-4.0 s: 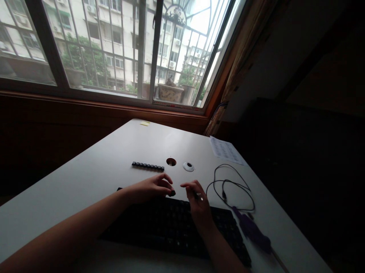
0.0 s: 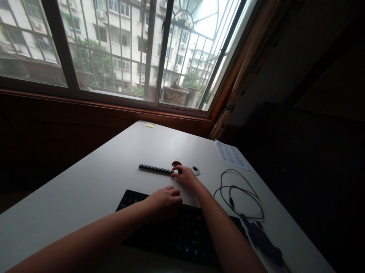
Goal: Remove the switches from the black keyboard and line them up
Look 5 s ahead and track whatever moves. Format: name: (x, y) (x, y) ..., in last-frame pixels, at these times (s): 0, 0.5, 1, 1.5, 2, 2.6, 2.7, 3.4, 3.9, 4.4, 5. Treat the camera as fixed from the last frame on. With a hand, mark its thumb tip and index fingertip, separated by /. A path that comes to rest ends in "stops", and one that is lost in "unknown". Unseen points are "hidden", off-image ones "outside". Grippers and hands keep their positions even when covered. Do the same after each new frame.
wire keycap puller with black handle: (180, 171) (195, 172) (197, 193) (192, 198) (200, 193) (201, 198) (202, 200) (202, 202) (201, 201) (200, 201) (204, 197)
black keycap: hidden hidden hidden hidden (192, 203) (186, 202) (185, 202) (184, 206) (184, 207) (183, 207) (182, 200)
left hand: (176, 205)/(179, 207) (177, 205)/(180, 207) (178, 205)/(181, 207) (177, 204)/(183, 206) (177, 204)/(182, 206) (182, 201)/(186, 197) (182, 202)/(186, 198) (182, 209)/(185, 200) (182, 210)/(182, 203) (180, 210)/(175, 201) (180, 200)/(177, 195)
right hand: (172, 175)/(172, 170) (194, 170)/(190, 172) (194, 194)/(190, 191) (187, 202)/(189, 207) (195, 195)/(193, 200) (193, 202)/(190, 201) (192, 204)/(189, 202) (190, 208)/(188, 203) (191, 205)/(190, 205) (190, 206)/(188, 205) (196, 198)/(195, 201)

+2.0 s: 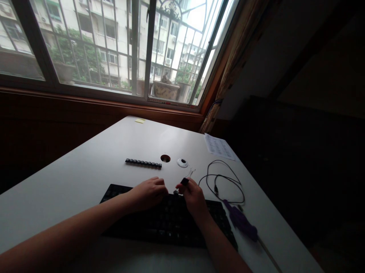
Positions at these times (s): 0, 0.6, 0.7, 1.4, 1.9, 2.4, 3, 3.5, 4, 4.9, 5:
wire keycap puller with black handle: (185, 182) (185, 186) (186, 188) (185, 190) (184, 189) (184, 190) (187, 185) (179, 191) (173, 197) (178, 169) (176, 167)
black keycap: (176, 193) (170, 192) (170, 192) (168, 195) (168, 196) (168, 196) (167, 190) (167, 189) (167, 193) (173, 172) (172, 170)
left hand: (162, 194)/(168, 196) (167, 191)/(172, 187) (167, 191)/(171, 188) (166, 198)/(170, 190) (166, 199)/(167, 193) (165, 199)/(160, 192) (165, 189)/(163, 186) (165, 188)/(166, 182) (166, 194)/(168, 186) (162, 193)/(164, 195) (162, 193)/(164, 195)
right hand: (179, 184)/(178, 189) (176, 191)/(174, 190) (175, 192)/(173, 191) (174, 196)/(172, 192) (175, 194)/(174, 194) (174, 194)/(173, 194) (180, 187)/(179, 190) (177, 192)/(172, 189) (169, 197)/(166, 192) (175, 173)/(175, 171) (174, 171)/(173, 170)

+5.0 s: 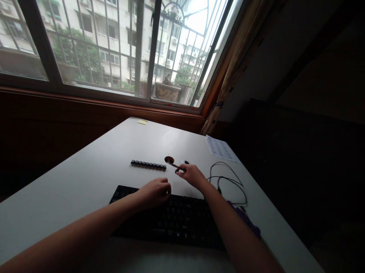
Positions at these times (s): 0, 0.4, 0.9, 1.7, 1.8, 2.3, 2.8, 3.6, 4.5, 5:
wire keycap puller with black handle: (180, 168) (176, 167) (177, 165) (175, 165) (175, 165) (175, 164) (175, 164) (194, 180) (189, 190) (197, 186)
black keycap: (176, 171) (172, 170) (170, 168) stops
right hand: (178, 173)/(177, 171) (174, 170)/(173, 168) (172, 170)/(171, 165) (170, 170)/(169, 167) (170, 170)/(169, 167) (169, 170)/(168, 167) (169, 170)/(169, 165) (192, 181)/(187, 181) (184, 192)/(182, 194) (191, 188)/(189, 189)

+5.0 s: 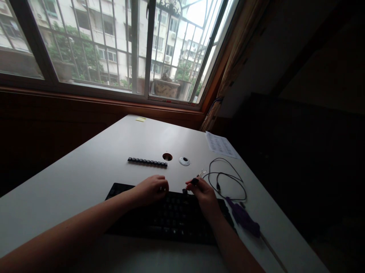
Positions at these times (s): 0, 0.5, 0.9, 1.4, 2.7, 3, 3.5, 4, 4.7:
wire keycap puller with black handle: (194, 182) (191, 187) (191, 192) (190, 195) (190, 195) (190, 195) (190, 195) (199, 185) (183, 199)
black keycap: (185, 191) (176, 192) (174, 192) (173, 192) (172, 195) (172, 195) (171, 195) (171, 190) (172, 196)
left hand: (164, 192)/(168, 193) (170, 189)/(172, 188) (170, 193)/(175, 190) (169, 193)/(175, 186) (168, 198)/(173, 189) (168, 198)/(173, 190) (169, 200)/(171, 192) (168, 192)/(167, 188) (168, 198)/(168, 193)
right hand: (188, 184)/(186, 185) (183, 190)/(181, 188) (180, 196)/(179, 191) (180, 199)/(178, 194) (181, 198)/(178, 197) (180, 199)/(179, 197) (181, 197)/(180, 196) (193, 186)/(190, 189) (174, 201)/(172, 195)

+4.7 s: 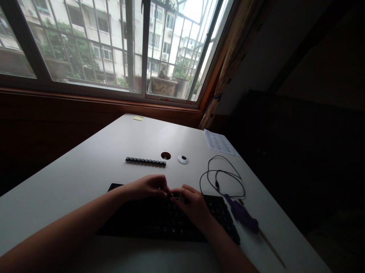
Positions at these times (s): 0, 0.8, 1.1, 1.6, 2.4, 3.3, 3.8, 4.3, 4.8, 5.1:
wire keycap puller with black handle: (182, 198) (192, 183) (186, 167) (176, 160) (175, 160) (175, 159) (190, 167) (190, 184) (192, 184) (197, 181)
black keycap: (171, 195) (180, 179) (179, 168) (170, 164) stops
left hand: (167, 197)/(167, 192) (168, 189)/(168, 190) (166, 193)/(167, 193) (167, 192)/(167, 193) (167, 194)/(167, 193) (167, 193)/(167, 193) (165, 192)/(167, 193) stops
right hand: (173, 200)/(170, 193) (183, 183)/(182, 179) (181, 171)/(180, 168) (172, 164)/(171, 163) (171, 166)/(169, 162) (170, 164)/(170, 160) (188, 165)/(189, 166) (188, 185)/(188, 187) (189, 187)/(193, 191) (192, 184)/(193, 186)

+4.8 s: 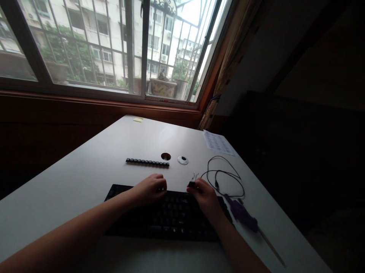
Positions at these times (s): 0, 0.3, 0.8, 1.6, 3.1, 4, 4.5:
wire keycap puller with black handle: (192, 184) (196, 181) (192, 186) (189, 189) (192, 188) (186, 192) (190, 169)
black keycap: hidden (187, 191) (174, 191) (172, 193) (170, 188) (172, 190) (181, 170)
left hand: (164, 192)/(165, 192) (165, 192)/(165, 192) (169, 189)/(173, 186) (167, 197)/(172, 189) (167, 188)/(163, 185) (169, 188)/(168, 189) (167, 190)/(169, 190)
right hand: (189, 187)/(193, 191) (192, 184)/(193, 187) (183, 191)/(182, 189) (180, 194)/(179, 192) (180, 193)/(181, 190) (175, 194)/(174, 188) (183, 172)/(182, 170)

